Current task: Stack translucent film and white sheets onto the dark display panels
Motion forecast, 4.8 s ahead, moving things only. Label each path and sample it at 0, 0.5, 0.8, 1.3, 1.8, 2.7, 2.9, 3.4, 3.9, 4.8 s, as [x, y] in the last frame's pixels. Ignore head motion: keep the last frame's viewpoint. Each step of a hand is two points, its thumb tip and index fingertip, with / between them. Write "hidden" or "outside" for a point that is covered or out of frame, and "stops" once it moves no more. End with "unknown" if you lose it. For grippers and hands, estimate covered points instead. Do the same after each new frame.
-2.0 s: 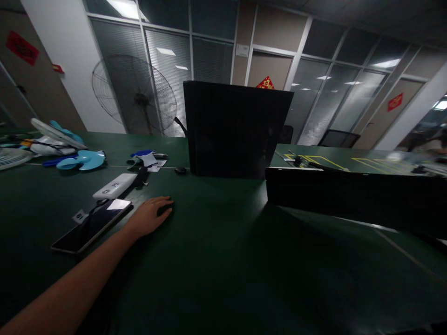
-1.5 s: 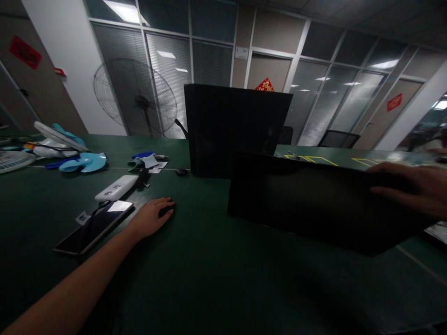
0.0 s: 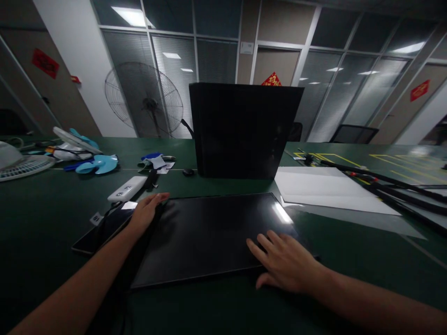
dark display panel: [220, 236] [227, 229] [227, 229] [227, 229] [227, 229] [227, 229] [227, 229] [227, 229] [227, 229] hidden
grey translucent film: hidden hidden hidden hidden [344, 218] [300, 223] [283, 220] [245, 228] [227, 228] [221, 232]
left hand: [163, 193]/[170, 196] [184, 214]/[181, 202] [190, 218]/[179, 201] [189, 215]/[180, 199] [185, 213]/[180, 200] unknown
right hand: [256, 282]/[248, 245] [268, 216]/[264, 204] [292, 203]/[294, 192] [305, 199]/[302, 195] [298, 201]/[298, 201] [279, 211]/[281, 206] [269, 221]/[269, 214] [270, 217]/[267, 211] [258, 238]/[253, 222] [262, 243]/[252, 232]

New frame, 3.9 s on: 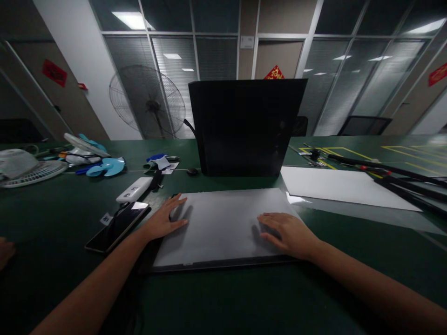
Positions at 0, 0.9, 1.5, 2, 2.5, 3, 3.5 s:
whitish translucent film: hidden hidden hidden hidden [360, 215] [343, 226] [307, 220]
right hand: [263, 236]/[257, 220] [267, 240]/[256, 230] [281, 209]/[282, 205] [297, 199]/[297, 187] [306, 198]/[304, 198] [280, 217]/[281, 219] [267, 243]/[252, 231]

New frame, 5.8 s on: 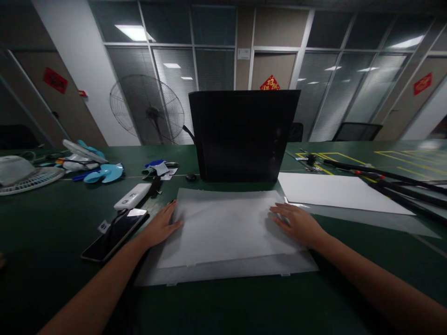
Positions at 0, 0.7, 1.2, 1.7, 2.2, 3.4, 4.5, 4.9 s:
whitish translucent film: [230, 223] [226, 226] [225, 231] [223, 235] [224, 232] [227, 231] stops
left hand: [181, 221]/[179, 202] [178, 218]/[181, 208] [179, 212]/[178, 212] [174, 218]/[177, 205] [178, 215]/[181, 207] [182, 217]/[181, 207] [179, 216]/[180, 206] [175, 216]/[179, 206]
right hand: [274, 219]/[270, 211] [274, 221]/[270, 218] [273, 221]/[267, 214] [274, 279]/[250, 239] [262, 272]/[244, 243] [260, 259]/[249, 234] [264, 235]/[259, 216] [265, 230]/[262, 215]

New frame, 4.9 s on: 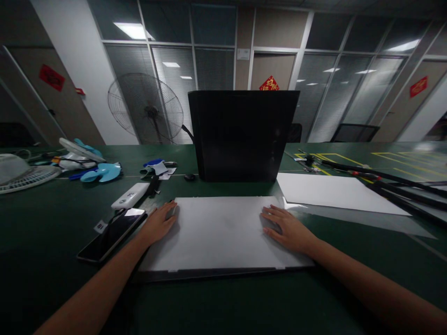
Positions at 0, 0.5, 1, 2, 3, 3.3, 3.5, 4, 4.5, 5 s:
whitish translucent film: [226, 231] [224, 235] [191, 258] [191, 258] [191, 258] [191, 258] [191, 258] [191, 258] [191, 258] hidden
opaque white sheet: [332, 192] [332, 192] [332, 192] [334, 218] [256, 222] [254, 223] [243, 222] [230, 223] [222, 230] [222, 234]
right hand: [264, 230]/[261, 215] [264, 233]/[259, 216] [285, 209]/[284, 197] [283, 219]/[284, 220] [263, 248]/[251, 233] [271, 224]/[268, 217] [265, 234]/[262, 223] [262, 245]/[254, 222] [267, 268]/[249, 232] [273, 280]/[248, 242]

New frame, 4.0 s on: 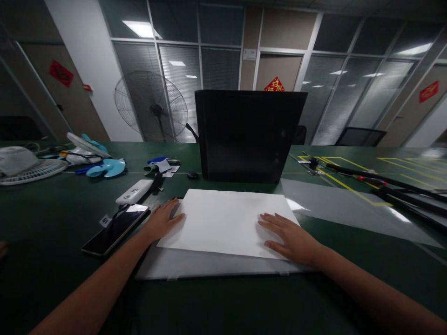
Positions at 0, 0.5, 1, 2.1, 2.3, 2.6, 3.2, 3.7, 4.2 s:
opaque white sheet: [233, 222] [225, 230] [225, 234] stops
clear glossy film: [346, 207] [346, 207] [346, 207] [346, 207] [346, 207] [355, 214] hidden hidden [274, 217]
right hand: [265, 246]/[257, 223] [269, 269]/[252, 233] [276, 282]/[251, 242] [279, 231]/[270, 214] [291, 212]/[296, 201] [293, 210]/[301, 205] [277, 219]/[281, 212] [281, 214]/[281, 203] [290, 211]/[297, 209]

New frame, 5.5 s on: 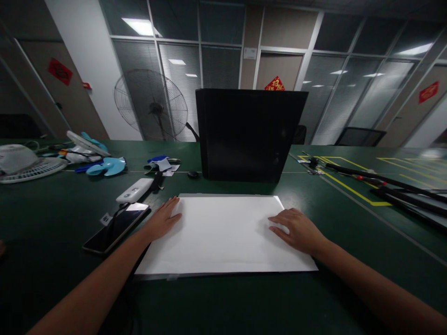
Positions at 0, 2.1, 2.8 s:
opaque white sheet: [227, 234] [225, 232] [228, 214]
clear glossy film: [229, 230] [225, 229] [229, 212]
right hand: [271, 229]/[268, 221] [276, 271]/[269, 268] [290, 231]/[281, 228]

